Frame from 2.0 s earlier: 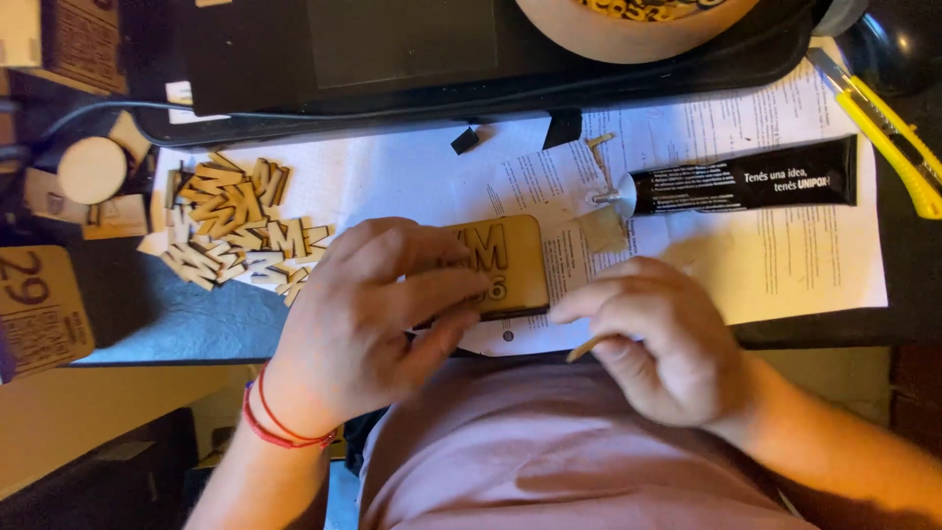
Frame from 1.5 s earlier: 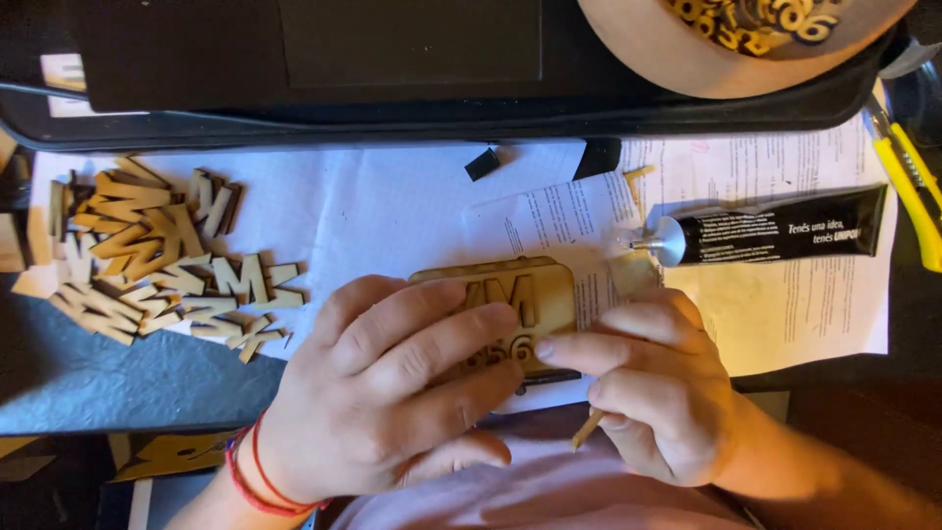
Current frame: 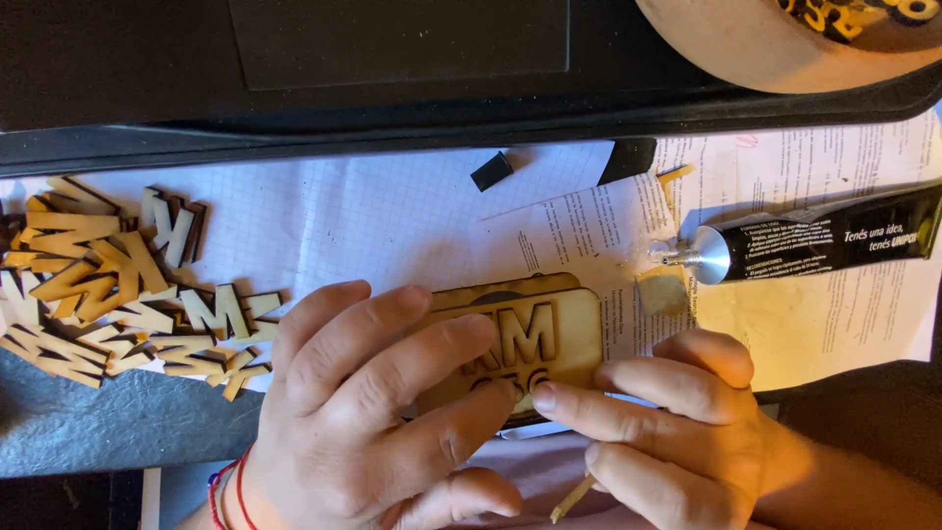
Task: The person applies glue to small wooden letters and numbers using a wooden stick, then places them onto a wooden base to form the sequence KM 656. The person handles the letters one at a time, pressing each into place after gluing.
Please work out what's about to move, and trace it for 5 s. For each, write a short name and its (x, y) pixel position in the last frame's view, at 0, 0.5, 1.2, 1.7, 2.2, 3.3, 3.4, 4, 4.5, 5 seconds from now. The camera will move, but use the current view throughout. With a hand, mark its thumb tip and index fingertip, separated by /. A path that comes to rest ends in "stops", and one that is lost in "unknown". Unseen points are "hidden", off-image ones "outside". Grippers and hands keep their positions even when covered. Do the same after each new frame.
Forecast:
thin wooden stick: (573, 498) (571, 501) (587, 496) (585, 496) (589, 497) (587, 491) (588, 490) (595, 490) (588, 487) (586, 486)
left hand: (512, 513)/(506, 403) (510, 517)/(511, 399) (518, 510)/(537, 392) (527, 505)/(538, 383) (534, 516)/(546, 402) (542, 474)/(547, 400) (537, 461)/(544, 412) (525, 511)/(545, 385) stops
right hand: (575, 517)/(610, 453) (569, 529)/(606, 460) (599, 496)/(613, 466) (588, 488)/(612, 465) (586, 496)/(614, 470) (590, 483)/(615, 464) (611, 481)/(636, 474) (601, 475)/(619, 466) (611, 470)/(614, 462) (608, 482)/(615, 459)

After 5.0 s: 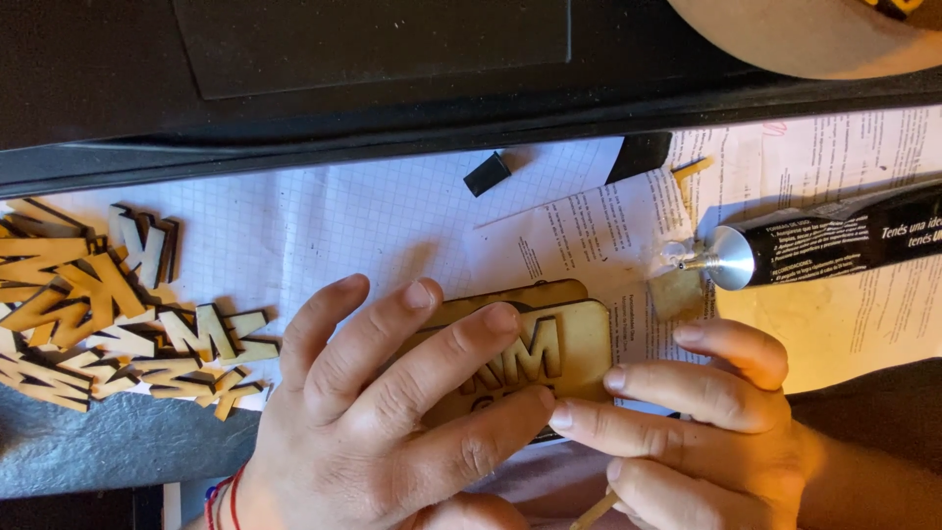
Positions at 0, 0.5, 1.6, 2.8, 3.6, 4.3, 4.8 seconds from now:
thin wooden stick: (595, 512) (618, 523) (597, 518) (626, 520) (621, 517) outside (715, 493)
left hand: outside/(551, 401) (513, 450)/(520, 445) outside/(554, 406) (483, 432)/(499, 456) (467, 475)/(504, 477) (458, 494)/(455, 496) outside/(338, 495)
right hand: (619, 512)/(626, 480) (633, 500)/(645, 508) (588, 526)/(624, 486) (638, 501)/(654, 509) (627, 519)/(639, 493) (689, 513)/(678, 492) (742, 509)/(715, 454)

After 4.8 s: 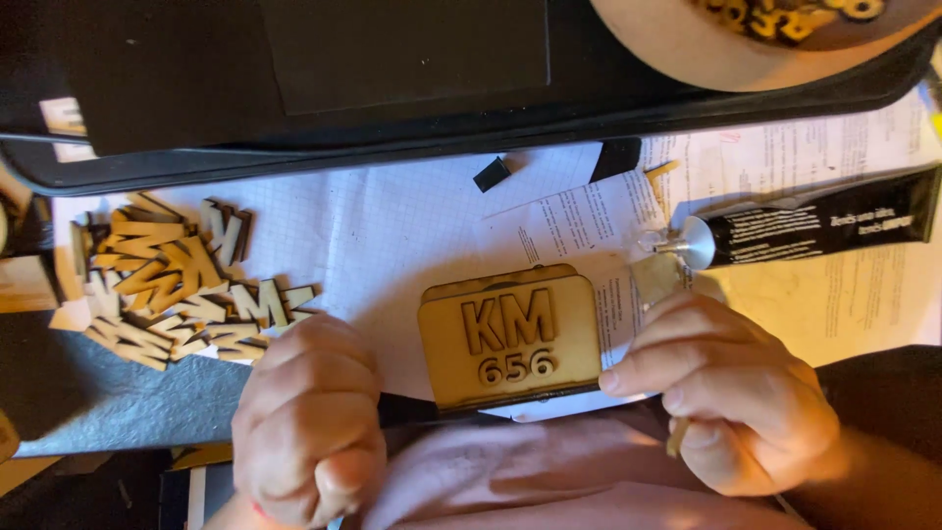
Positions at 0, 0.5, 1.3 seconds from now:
thin wooden stick: (677, 436) (630, 471) hidden
left hand: (348, 465)/(371, 428) (460, 456)/(476, 435) (482, 509)/(451, 452)
right hand: (693, 439)/(682, 410) (662, 491)/(640, 442) outside/(637, 495)

